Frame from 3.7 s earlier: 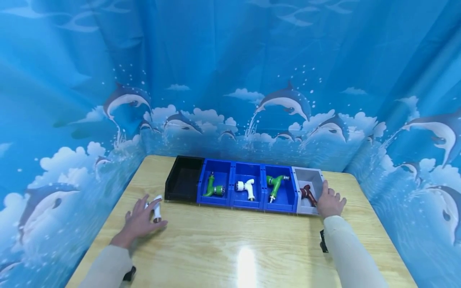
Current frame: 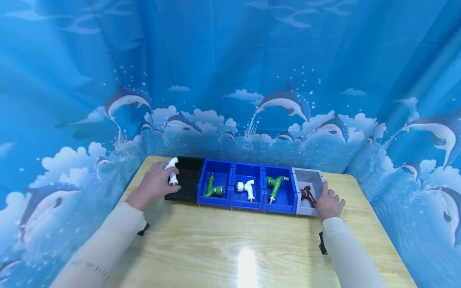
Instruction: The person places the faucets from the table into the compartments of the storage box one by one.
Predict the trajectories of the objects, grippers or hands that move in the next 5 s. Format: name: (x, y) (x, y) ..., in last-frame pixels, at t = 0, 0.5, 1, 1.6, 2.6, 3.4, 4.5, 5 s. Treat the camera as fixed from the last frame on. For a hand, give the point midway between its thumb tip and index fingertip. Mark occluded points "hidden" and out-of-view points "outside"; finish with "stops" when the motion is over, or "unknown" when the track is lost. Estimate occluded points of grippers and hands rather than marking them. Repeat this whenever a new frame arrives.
white plastic faucet: (172, 170) (185, 169) (185, 172) (189, 174) (191, 178) (192, 180) stops
left hand: (177, 182) (188, 181) (188, 182) (191, 184) (193, 186) (193, 189) (192, 187) (188, 183)

